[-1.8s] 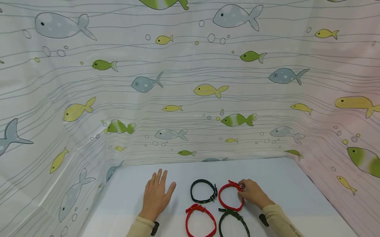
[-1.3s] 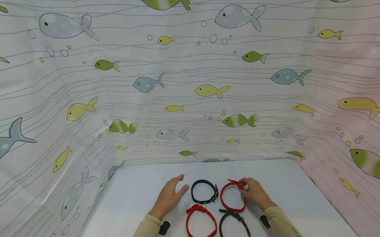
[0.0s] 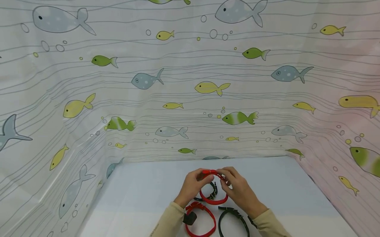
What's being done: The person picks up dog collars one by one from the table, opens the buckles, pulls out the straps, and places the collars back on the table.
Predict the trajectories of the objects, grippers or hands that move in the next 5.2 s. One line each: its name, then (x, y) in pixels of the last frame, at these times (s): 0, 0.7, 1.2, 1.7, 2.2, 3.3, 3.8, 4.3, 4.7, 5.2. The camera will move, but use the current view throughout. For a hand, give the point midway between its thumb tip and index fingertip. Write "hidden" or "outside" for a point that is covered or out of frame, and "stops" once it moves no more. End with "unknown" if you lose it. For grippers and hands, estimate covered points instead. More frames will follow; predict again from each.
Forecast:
left hand: (210, 176) (211, 181) (210, 179) (209, 181) (212, 182) (211, 186) (216, 185) stops

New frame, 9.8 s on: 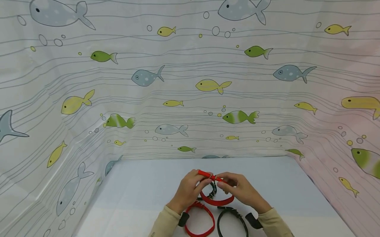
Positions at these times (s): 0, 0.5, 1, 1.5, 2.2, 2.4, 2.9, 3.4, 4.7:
red dog collar: (217, 190) (217, 191) (215, 191) (218, 190) (218, 192) (218, 192) (215, 192) (215, 193) (205, 172)
left hand: (208, 181) (209, 182) (207, 183) (208, 183) (209, 181) (208, 179) (204, 177) (203, 177) (173, 155)
right hand: (213, 182) (212, 183) (212, 182) (213, 181) (213, 182) (213, 181) (212, 179) (212, 179) (231, 161)

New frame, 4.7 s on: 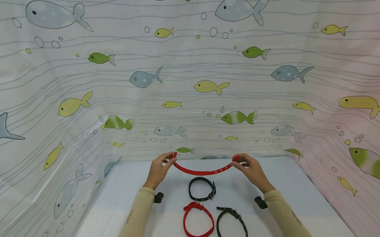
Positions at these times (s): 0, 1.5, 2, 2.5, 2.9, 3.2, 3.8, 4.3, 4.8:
black dog collar: (202, 189) (202, 189) (202, 189) (201, 192) (200, 192) (203, 185) (207, 181) (208, 187) (206, 185)
left hand: (172, 157) (171, 159) (204, 175) (204, 184) (201, 182) (202, 174) (204, 173) (210, 180) (208, 178)
right hand: (230, 162) (235, 164) (229, 164) (226, 168) (221, 170) (217, 174) (212, 177) (209, 182) (210, 178)

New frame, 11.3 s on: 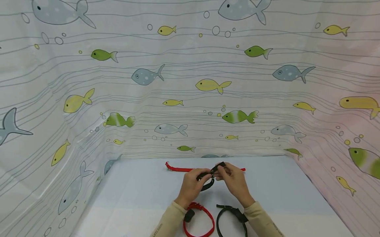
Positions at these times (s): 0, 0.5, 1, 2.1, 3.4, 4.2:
black dog collar: (207, 179) (207, 179) (210, 182) (213, 183) (213, 187) (213, 187)
right hand: (213, 168) (212, 168) (211, 171) (211, 176) (208, 180) (208, 179)

